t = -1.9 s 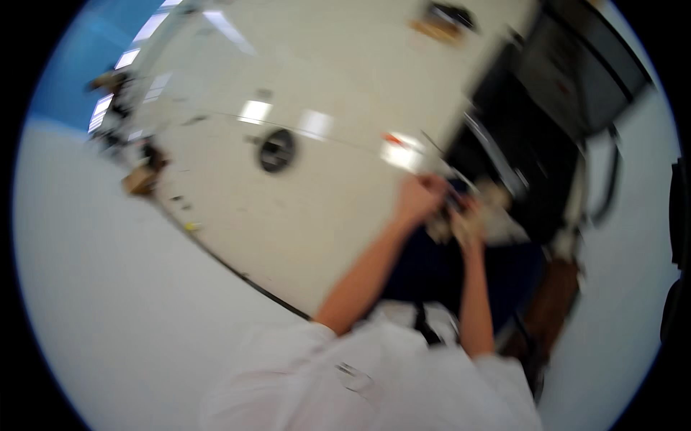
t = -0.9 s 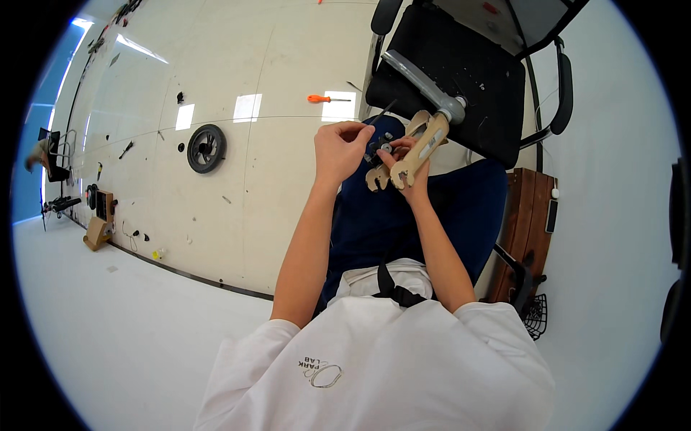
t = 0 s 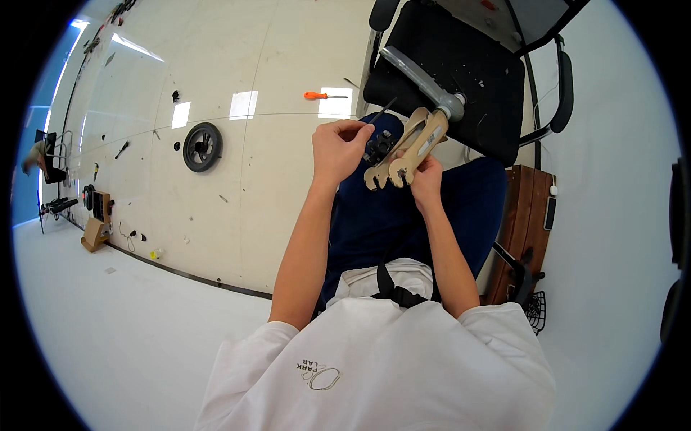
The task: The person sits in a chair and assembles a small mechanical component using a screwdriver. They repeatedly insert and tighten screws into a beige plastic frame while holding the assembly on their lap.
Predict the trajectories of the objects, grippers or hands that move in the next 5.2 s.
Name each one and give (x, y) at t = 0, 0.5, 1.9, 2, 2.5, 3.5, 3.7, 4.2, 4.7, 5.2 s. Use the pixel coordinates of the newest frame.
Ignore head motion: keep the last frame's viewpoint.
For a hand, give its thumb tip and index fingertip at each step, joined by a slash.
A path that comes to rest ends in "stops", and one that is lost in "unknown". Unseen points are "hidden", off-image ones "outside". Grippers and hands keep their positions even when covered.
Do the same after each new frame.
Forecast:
right hand: (399, 155)/(399, 148) (396, 148)/(392, 142) (382, 153)/(386, 142) (382, 153)/(384, 142) (393, 141)/(386, 143) (380, 152)/(383, 142) (381, 153)/(382, 142) (381, 154)/(381, 140) (384, 153)/(382, 140) (382, 152)/(387, 142)

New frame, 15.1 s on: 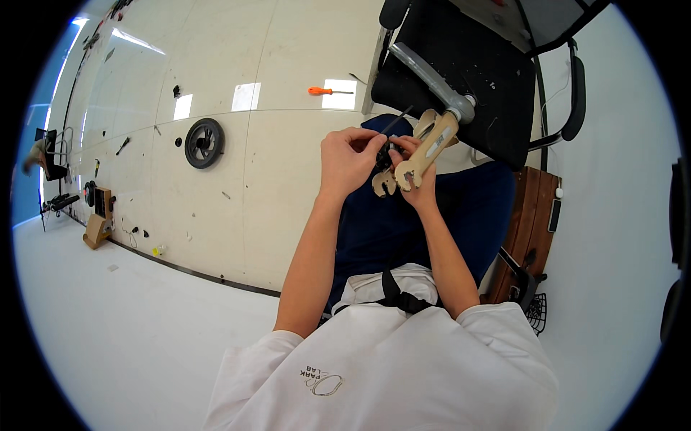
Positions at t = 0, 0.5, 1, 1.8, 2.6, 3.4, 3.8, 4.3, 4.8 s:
thin black hex key: (396, 121) (397, 121) (397, 122) (396, 119) hidden (396, 118) (403, 129) (411, 129) (409, 132)
right hand: (390, 154)/(391, 143) (387, 157)/(387, 144) (386, 159)/(385, 142) (387, 153)/(393, 143) (385, 154)/(392, 142) (385, 155)/(396, 145) (407, 174)/(413, 155) (457, 151)/(455, 141) (407, 138)/(405, 128)

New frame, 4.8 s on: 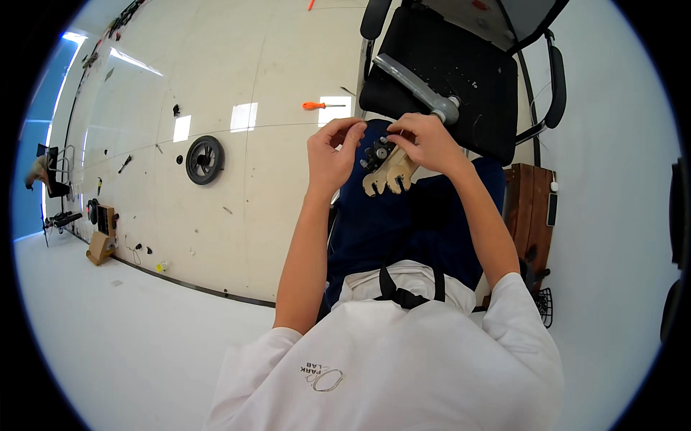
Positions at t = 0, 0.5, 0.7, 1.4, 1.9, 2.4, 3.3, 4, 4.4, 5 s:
left hand: (360, 126)/(361, 122) (379, 147)/(381, 140) (379, 154)/(381, 146) (384, 151)/(387, 144) (384, 150)/(391, 143) (385, 149)/(391, 142) (387, 149)/(393, 142) (387, 148)/(387, 140) (386, 149)/(393, 140) (393, 147)/(397, 137)
right hand: (392, 139)/(390, 130) (394, 141)/(396, 139) (395, 146)/(398, 142) (413, 133)/(411, 131) (419, 130)/(413, 121) (412, 134)/(402, 124) (413, 124)/(407, 121) (396, 111)/(397, 113) (407, 133)/(400, 116) (405, 129)/(411, 130)

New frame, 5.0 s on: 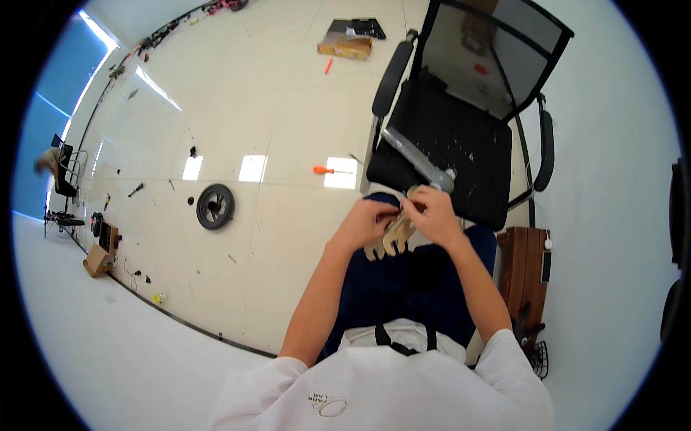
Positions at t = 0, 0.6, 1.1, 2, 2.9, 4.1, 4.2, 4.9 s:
thin black hex key: (401, 208) (400, 202) (392, 209) (396, 206) (398, 209) (386, 201) (386, 200) (395, 198)
right hand: (403, 203)/(409, 203) (398, 201)/(411, 203) (396, 215)/(383, 205) (402, 200)/(402, 199) (394, 191)/(410, 202) (388, 199)/(386, 188) (388, 203)/(384, 193) (397, 175)/(395, 174)

